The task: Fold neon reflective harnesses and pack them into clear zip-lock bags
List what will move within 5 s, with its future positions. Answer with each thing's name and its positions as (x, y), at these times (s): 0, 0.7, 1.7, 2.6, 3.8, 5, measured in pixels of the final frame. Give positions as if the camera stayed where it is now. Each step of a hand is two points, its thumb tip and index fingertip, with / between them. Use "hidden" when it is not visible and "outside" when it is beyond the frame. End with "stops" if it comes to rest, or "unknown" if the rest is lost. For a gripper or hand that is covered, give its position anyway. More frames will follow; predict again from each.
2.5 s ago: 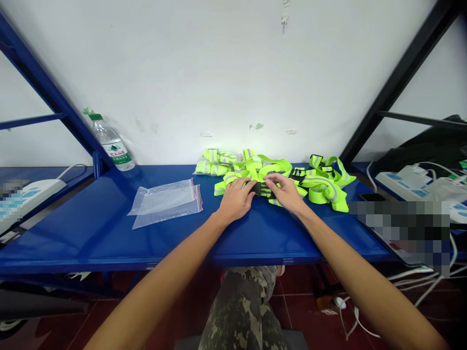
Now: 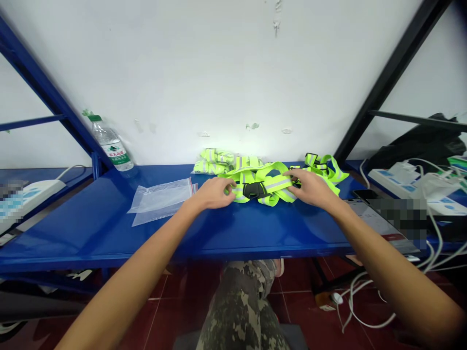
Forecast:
neon reflective harness with black buckle: (258, 185) (257, 176) (249, 159) (249, 178) (255, 188) (268, 80)
left hand: (231, 192)/(236, 187) (214, 160)/(211, 150) (208, 118)/(200, 113) (227, 177)/(227, 173) (234, 190)/(249, 173) (237, 74)/(243, 75)
right hand: (290, 186)/(282, 175) (292, 172)/(292, 168) (311, 158)/(309, 156) (286, 186)/(288, 178) (282, 193)/(274, 187) (304, 84)/(299, 81)

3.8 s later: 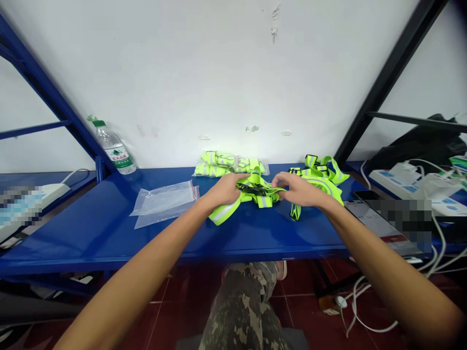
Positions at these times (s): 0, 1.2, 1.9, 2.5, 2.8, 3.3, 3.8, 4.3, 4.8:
neon reflective harness with black buckle: (255, 191) (266, 85) (254, 187) (254, 189) (251, 190) (258, 192) (258, 191) (268, 189) (264, 187)
left hand: (234, 192)/(249, 175) (236, 80)/(241, 81) (237, 210)/(238, 196) (248, 213)/(252, 204) (246, 215)/(247, 206) (219, 223)/(210, 203) (215, 186)/(212, 171) (261, 185)/(257, 172) (260, 200)/(262, 172)
right hand: (282, 195)/(274, 189) (300, 89)/(297, 86) (291, 210)/(279, 199) (270, 214)/(254, 205) (252, 224)/(244, 207) (250, 215)/(243, 207) (250, 216)/(240, 208) (250, 217)/(245, 203) (258, 200)/(253, 189)

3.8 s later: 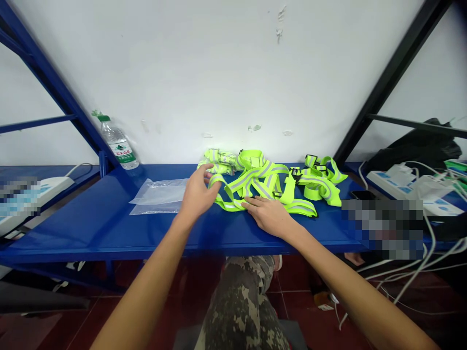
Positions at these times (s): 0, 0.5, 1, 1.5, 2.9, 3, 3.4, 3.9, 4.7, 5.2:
neon reflective harness with black buckle: (259, 188) (269, 186) (265, 184) (263, 183) (260, 185) (260, 185) (262, 187) (258, 186) (263, 187) (264, 186)
left hand: (219, 181)/(215, 167) (262, 182)/(259, 170) (261, 197)/(263, 170) (263, 191)/(263, 181) (258, 209)/(260, 193) (256, 208)/(261, 196) (255, 208)/(262, 198) (257, 211)/(264, 199) (262, 214)/(263, 210) (258, 210)/(262, 201)
right hand: (251, 211)/(241, 204) (251, 212)/(246, 199) (259, 196)/(254, 185) unknown

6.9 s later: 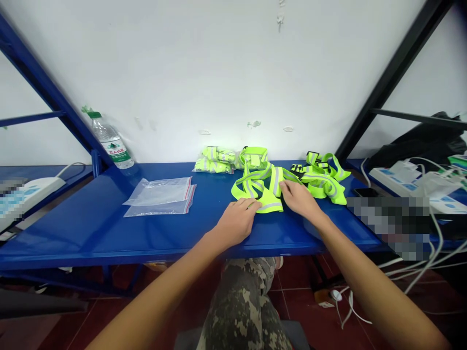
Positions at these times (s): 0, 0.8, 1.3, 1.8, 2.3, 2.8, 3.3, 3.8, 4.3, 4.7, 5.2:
left hand: (255, 213)/(262, 208) (262, 220)/(268, 214) (278, 239)/(273, 220) (269, 220)/(268, 208) (271, 223)/(267, 207) (254, 215)/(252, 197) (258, 203)/(254, 211) (254, 198)/(248, 198) (257, 202)/(252, 203) (259, 213)/(254, 202) (255, 190)/(250, 184)
right hand: (279, 185)/(279, 192) (259, 155)/(266, 147) (258, 163)/(257, 159) (274, 184)/(267, 176) (276, 219)/(262, 204) (272, 215)/(263, 203) (271, 206)/(266, 204) (266, 199)/(264, 198) (266, 215)/(264, 204) (271, 212)/(265, 202) (269, 192)/(268, 194)

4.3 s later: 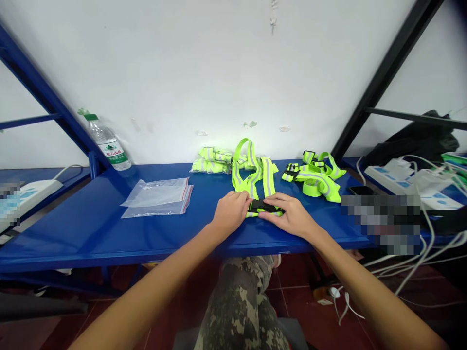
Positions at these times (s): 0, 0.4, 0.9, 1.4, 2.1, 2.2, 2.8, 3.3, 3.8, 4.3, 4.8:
left hand: (253, 202)/(248, 203) (255, 213)/(250, 201) (251, 190)/(246, 184) (247, 184)/(244, 183) (254, 198)/(246, 186) (255, 206)/(248, 187) (247, 183)/(243, 189) (241, 184)/(241, 178) (253, 188)/(247, 182) (248, 178)/(242, 188) (243, 169)/(240, 174)
right hand: (261, 215)/(260, 204) (267, 212)/(261, 201) (264, 192)/(264, 193) (263, 185)/(259, 185) (262, 204)/(259, 194) (262, 202)/(260, 193) (264, 185)/(260, 183) (259, 189)/(258, 187) (263, 197)/(258, 186) (261, 179)/(263, 181) (255, 174)/(261, 170)

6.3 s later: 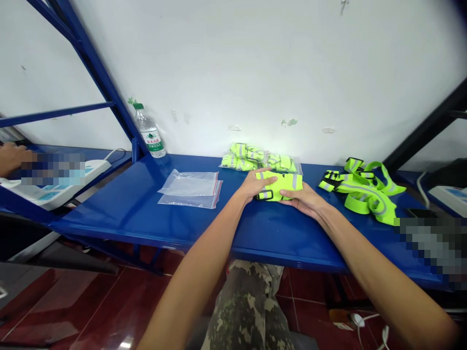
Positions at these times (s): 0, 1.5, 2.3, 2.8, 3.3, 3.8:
neon reflective harness with black buckle: (279, 186) (259, 185) (269, 182) (277, 179) (284, 179) (291, 177)
clear zip-lock bag: (191, 184) (191, 184) (213, 180) (228, 178) (248, 157) (245, 160)
left hand: (281, 180)/(274, 169) (236, 173)/(239, 168) (237, 179)/(240, 170) (257, 170)/(251, 165) (267, 172)/(273, 166) (271, 176)/(275, 166)
right hand: (281, 193)/(279, 180) (253, 192)/(259, 181) (266, 184)/(271, 175) (274, 184)/(282, 175) (273, 182)/(281, 174) (278, 176)/(287, 171)

